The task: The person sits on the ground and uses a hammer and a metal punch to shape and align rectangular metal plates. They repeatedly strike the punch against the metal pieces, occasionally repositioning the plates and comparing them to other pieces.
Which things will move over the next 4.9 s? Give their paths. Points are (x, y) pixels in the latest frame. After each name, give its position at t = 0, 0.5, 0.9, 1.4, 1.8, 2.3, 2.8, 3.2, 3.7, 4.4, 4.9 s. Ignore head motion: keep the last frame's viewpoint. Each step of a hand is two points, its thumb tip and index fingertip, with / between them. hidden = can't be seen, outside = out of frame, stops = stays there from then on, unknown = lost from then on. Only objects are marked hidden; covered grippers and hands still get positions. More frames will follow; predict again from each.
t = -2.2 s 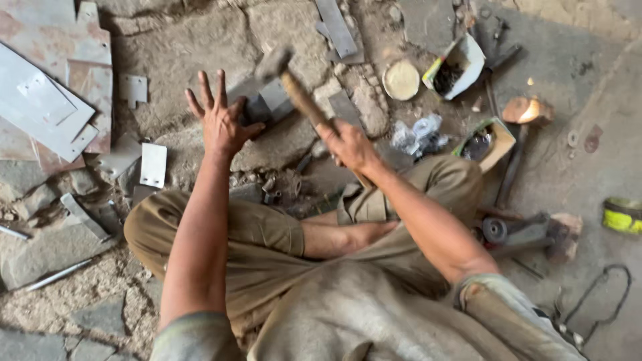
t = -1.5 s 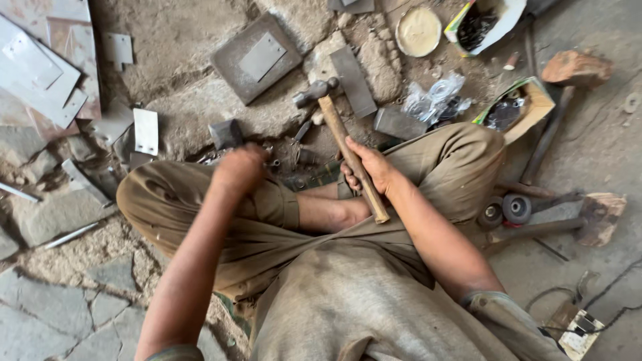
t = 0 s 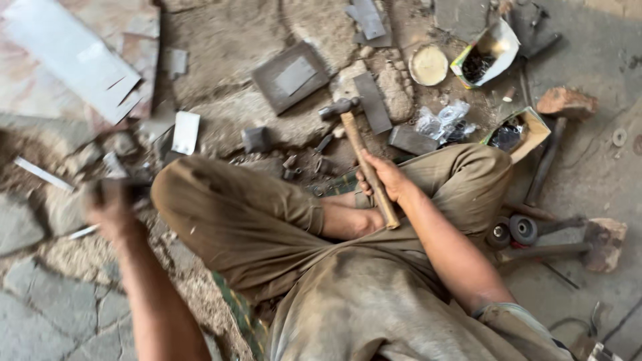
ball-peen hammer with wooden handle: (361, 152) (379, 158) (385, 124) (354, 76) (384, 96) (394, 85) (371, 91) (381, 88) (336, 68) (398, 74) (372, 102)
pointed steel punch: (118, 188) (250, 58) (260, 62) (283, 66) (271, 68) (273, 69) (271, 62) (274, 52) (284, 56) (289, 55) (290, 61)
left hand: (112, 171)/(105, 169) (255, 61)/(244, 59) (269, 71)/(258, 66) (290, 81)/(286, 70) (279, 76)/(274, 70) (284, 81)/(277, 73) (285, 70)/(268, 60) (283, 59)/(272, 57) (295, 60)/(282, 54) (299, 66)/(288, 57) (309, 75)/(299, 64)
right hand: (366, 152)/(357, 164) (375, 171)/(372, 171) (379, 147)/(378, 144) (348, 98)/(355, 101) (391, 118)/(389, 129) (403, 121)/(391, 119) (378, 117)/(378, 126) (387, 108)/(385, 122) (349, 93)/(357, 94) (405, 111)/(397, 116) (379, 130)/(383, 136)

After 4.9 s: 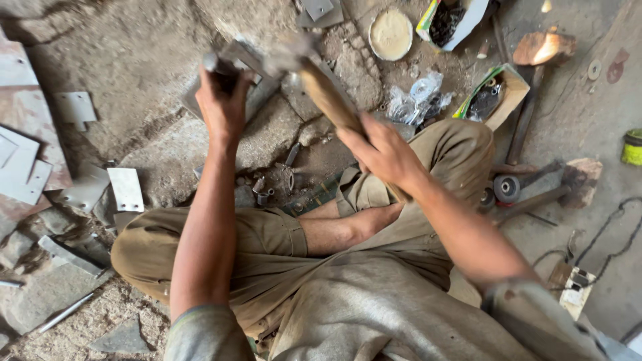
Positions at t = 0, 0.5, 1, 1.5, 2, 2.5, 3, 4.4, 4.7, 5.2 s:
ball-peen hammer with wooden handle: (331, 103) (359, 166) (358, 167) (362, 169) (354, 170) (348, 171) (349, 171) (343, 106) (328, 86) (351, 129)
small rectangular metal plate with holes: (251, 75) (245, 96) outside outside outside outside outside hidden hidden hidden
small rectangular metal plate with holes: (125, 189) (125, 189) (125, 189) (125, 189) (173, 146) (220, 105) (231, 105) stops
pointed steel punch: (222, 69) (296, 160) stops
short steel punch: hidden hidden hidden hidden hidden hidden hidden (212, 76) (215, 80) (213, 96)
left hand: (250, 74)/(234, 63) (240, 113)/(240, 105) (58, 108)/(38, 101) (33, 111)/(15, 120) (108, 152)/(100, 148) (198, 109)/(184, 116) (277, 149)/(269, 149) (234, 81)/(208, 50) (236, 82)/(196, 45) (229, 90)/(217, 83)
right hand: (344, 136)/(350, 137) (355, 161)/(356, 172) (357, 160)/(354, 177) (360, 158)/(354, 176) (352, 158)/(345, 176) (345, 162)/(341, 179) (344, 160)/(339, 176) (356, 138)/(352, 139) (310, 120)/(310, 110) (356, 144)/(352, 147)

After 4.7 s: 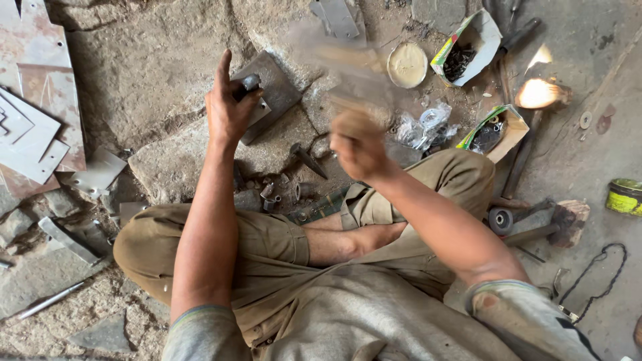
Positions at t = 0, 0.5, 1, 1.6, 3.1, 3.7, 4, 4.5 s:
ball-peen hammer with wooden handle: (353, 105) (365, 148) (365, 147) (352, 134) (540, 168) (352, 114) (449, 75) (330, 81)
small rectangular metal plate with holes: (257, 110) (257, 110) hidden hidden (240, 110) (246, 116) (247, 113) (234, 108)
short steel punch: (245, 86) (241, 99) (249, 104) (248, 115) (336, 185) stops
left hand: (257, 91)/(225, 52) (250, 98)/(240, 89) (257, 99)/(240, 84) (276, 103)/(259, 86) (244, 107)/(218, 110) (235, 109)/(233, 109) (244, 113)/(212, 109) (240, 113)/(217, 115)
right hand: (333, 134)/(332, 125) (368, 163)/(363, 165) (371, 168)/(365, 170) (359, 157)/(355, 160) (390, 156)/(382, 138) (369, 157)/(362, 163) (420, 169)/(389, 151) (350, 143)/(344, 144)

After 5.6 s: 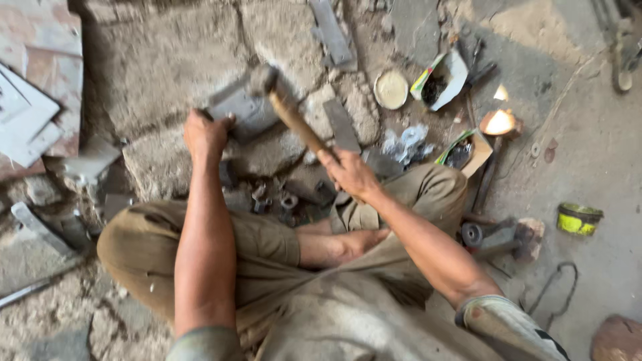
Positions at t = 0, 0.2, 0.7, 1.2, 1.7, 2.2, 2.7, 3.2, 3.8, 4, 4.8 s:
ball-peen hammer with wooden handle: (301, 128) (296, 136) (284, 125) (313, 149) (339, 184) (332, 183) (350, 147) (319, 111) (360, 81) (329, 107) (325, 102)
small dark metal block: (231, 173) (231, 173) (231, 173) (231, 173) (231, 173) (225, 173) (252, 109) (247, 107) (266, 86) (266, 87) (229, 114)
small rectangular metal plate with holes: (235, 106) (233, 107) (234, 109) (236, 101) (259, 105) stops
left hand: (232, 120)/(209, 120) (231, 117)/(205, 116) (232, 120)/(209, 120) (223, 114)/(211, 111) (242, 122)/(226, 96) (210, 173)/(204, 146) (258, 122)/(234, 88) (256, 129)/(234, 96) (275, 111)/(256, 75) (277, 111)/(256, 65) (241, 133)/(218, 96)
right hand: (322, 161)/(325, 169) (318, 160)/(325, 166) (303, 147)/(315, 155) (326, 167)/(329, 188) (349, 188)/(340, 213) (335, 179)/(324, 191) (360, 172)/(350, 174) (331, 133)/(325, 131) (368, 132)/(355, 133) (328, 127)/(326, 129) (329, 156)/(316, 149)

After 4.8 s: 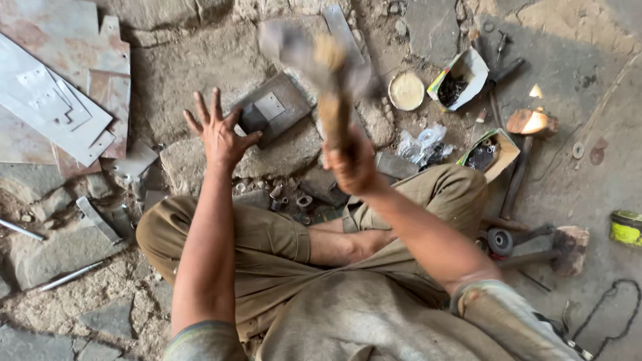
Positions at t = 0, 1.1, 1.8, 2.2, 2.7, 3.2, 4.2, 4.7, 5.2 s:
ball-peen hammer with wooden handle: (334, 105) (351, 203) (351, 197) (353, 199) (362, 200) (353, 114) (357, 147) (315, 127) (364, 138)
small dark metal block: (252, 119) (240, 118) (218, 183) hidden hidden hidden hidden hidden hidden
pointed steel punch: (318, 193) (318, 193) (315, 197) (254, 146) (232, 98) (234, 95) (241, 109) (258, 118) (247, 90)
left hand: (264, 137)/(243, 104) (255, 120)/(251, 114) (293, 185)/(292, 184) (239, 139)/(231, 129) (240, 102)/(225, 94) (246, 103)/(233, 92) (252, 114)/(239, 107) (265, 117)/(254, 111) (257, 94)/(243, 89)
right hand: (337, 156)/(327, 150) (356, 194)/(348, 214) (354, 192)/(346, 209) (355, 191)/(346, 205) (347, 198)/(349, 190) (345, 144)/(347, 125) (353, 162)/(354, 155) (318, 147)/(327, 142) (358, 148)/(364, 148)

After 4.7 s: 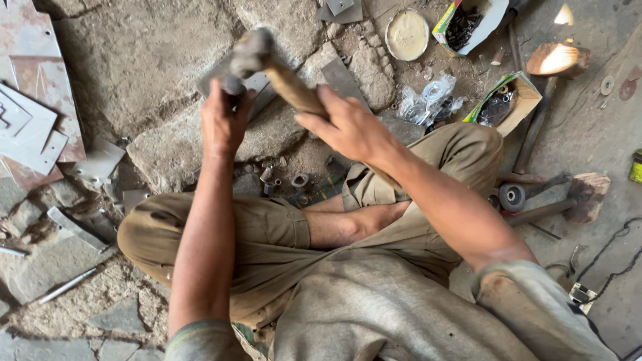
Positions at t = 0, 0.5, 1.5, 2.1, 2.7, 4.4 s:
ball-peen hammer with wooden handle: (299, 95) (359, 102) (366, 117) (338, 113) (367, 169) (340, 190)
small rectangular metal plate with holes: (257, 83) (257, 83) (257, 83) (257, 83) (239, 87) hidden
pointed steel punch: (232, 88) (214, 54) (228, 64) (227, 67) (304, 162) hidden
left hand: (241, 84)/(227, 79) (227, 56)/(210, 51) (244, 67)/(227, 59) (253, 74)/(242, 65) (230, 106)/(232, 96) (192, 94)/(188, 95)
right hand: (305, 119)/(315, 111) (352, 117)/(359, 114) (360, 135)/(364, 124) (337, 131)/(343, 125) (359, 149)/(352, 161) (321, 174)/(322, 178)

